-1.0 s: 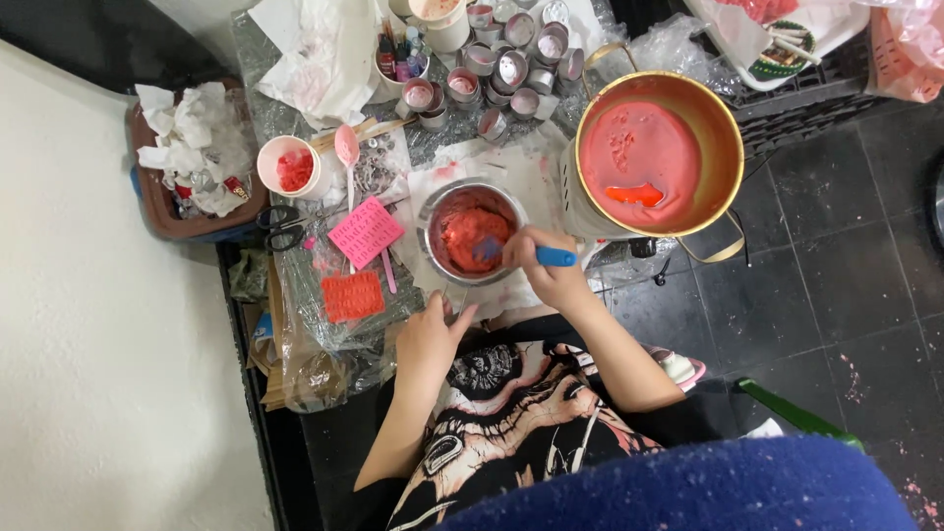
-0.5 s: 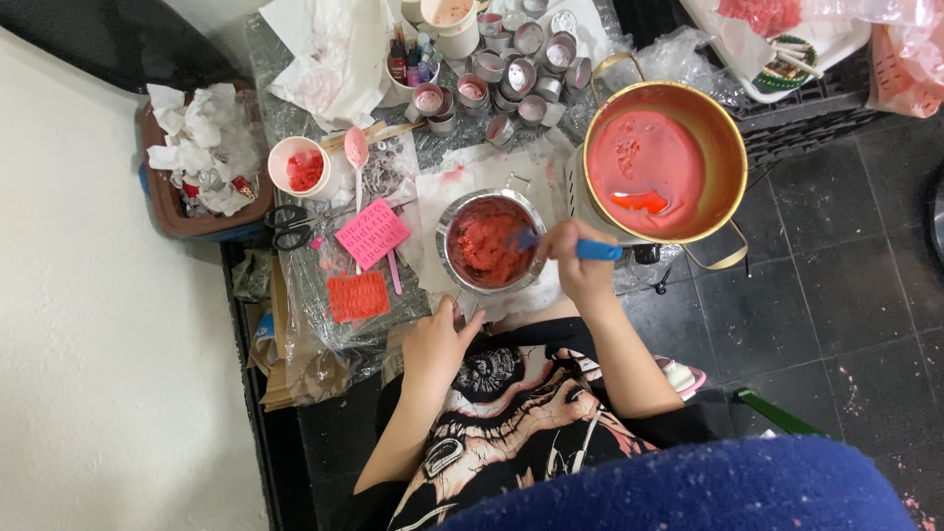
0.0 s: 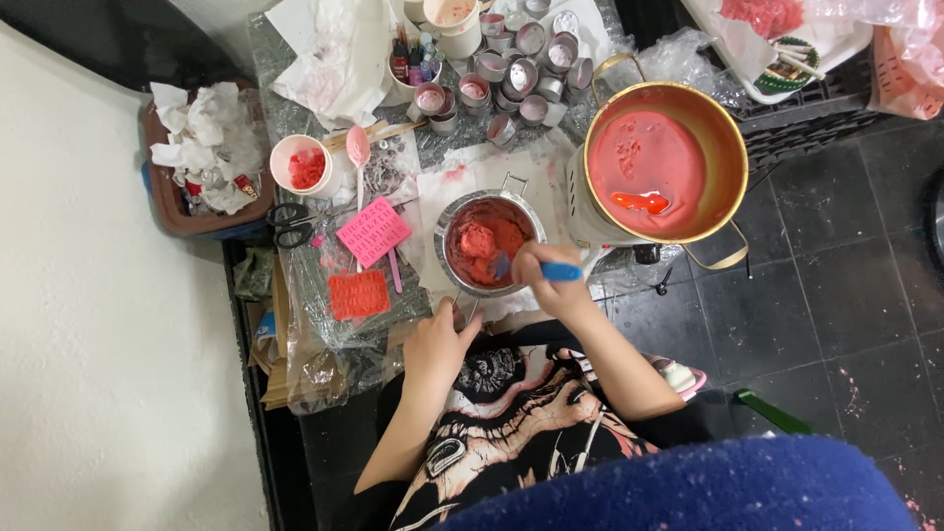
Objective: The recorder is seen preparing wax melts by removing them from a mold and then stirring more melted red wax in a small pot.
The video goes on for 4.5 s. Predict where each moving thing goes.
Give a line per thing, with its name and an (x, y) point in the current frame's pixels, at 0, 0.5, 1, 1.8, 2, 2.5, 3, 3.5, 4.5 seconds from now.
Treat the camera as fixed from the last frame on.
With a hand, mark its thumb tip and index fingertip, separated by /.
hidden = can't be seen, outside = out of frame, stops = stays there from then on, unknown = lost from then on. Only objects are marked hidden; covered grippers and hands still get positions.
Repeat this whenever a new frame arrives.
small steel melting pot: (488, 242) (489, 244) (488, 244) (489, 246) (490, 246) (488, 246) (445, 242) (447, 241) (471, 236)
blue spatula: (537, 270) (528, 209) (507, 171) (510, 175) (510, 177) (511, 177) (451, 172) (455, 170) (518, 250)
left hand: (480, 315)/(452, 313) (480, 317)/(452, 316) (480, 318)/(452, 317) (479, 318)/(451, 318) (479, 318)/(451, 318) (479, 318)/(451, 321) (446, 315)/(422, 323) (449, 315)/(423, 325) (467, 313)/(439, 319)
right hand: (525, 255)/(524, 275) (515, 178)/(544, 149) (500, 138)/(510, 136) (498, 84)/(516, 110) (477, 106)/(497, 122) (488, 119)/(516, 87) (559, 140)/(567, 113) (550, 109)/(564, 77) (514, 273)/(512, 258)

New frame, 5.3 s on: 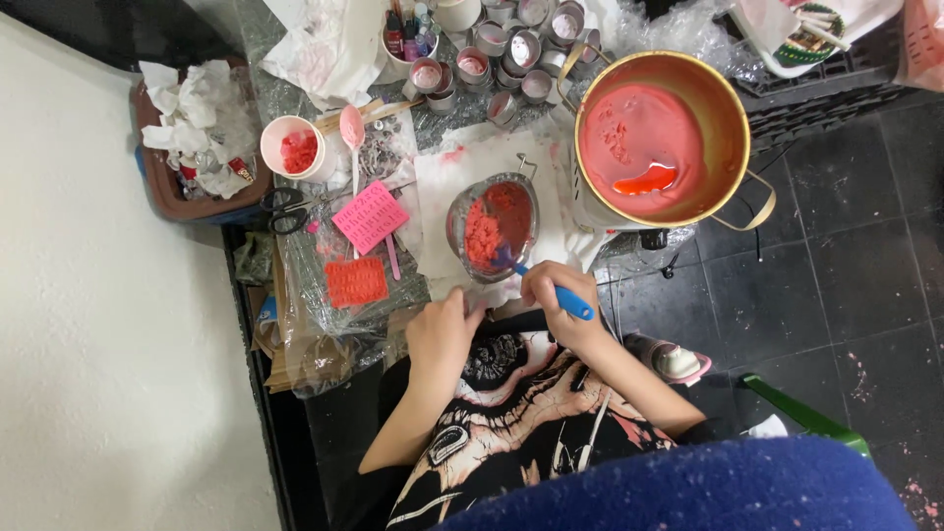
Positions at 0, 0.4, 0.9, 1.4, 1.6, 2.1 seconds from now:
small steel melting pot: (493, 226) (486, 226) (482, 226) (481, 227) (480, 225) (468, 222)
blue spatula: (541, 283) (563, 256) (558, 251) (546, 271) (549, 271) (530, 240)
left hand: (481, 301)/(459, 306) (474, 304)/(452, 308) (472, 301)/(448, 304) (471, 301)/(447, 307) (471, 302)/(448, 306) (463, 307)/(439, 309)
right hand: (536, 277)/(535, 295) (579, 252)/(571, 252) (573, 271)/(570, 268) (539, 285)/(544, 271) (537, 278)/(547, 269) (524, 251)/(528, 243)

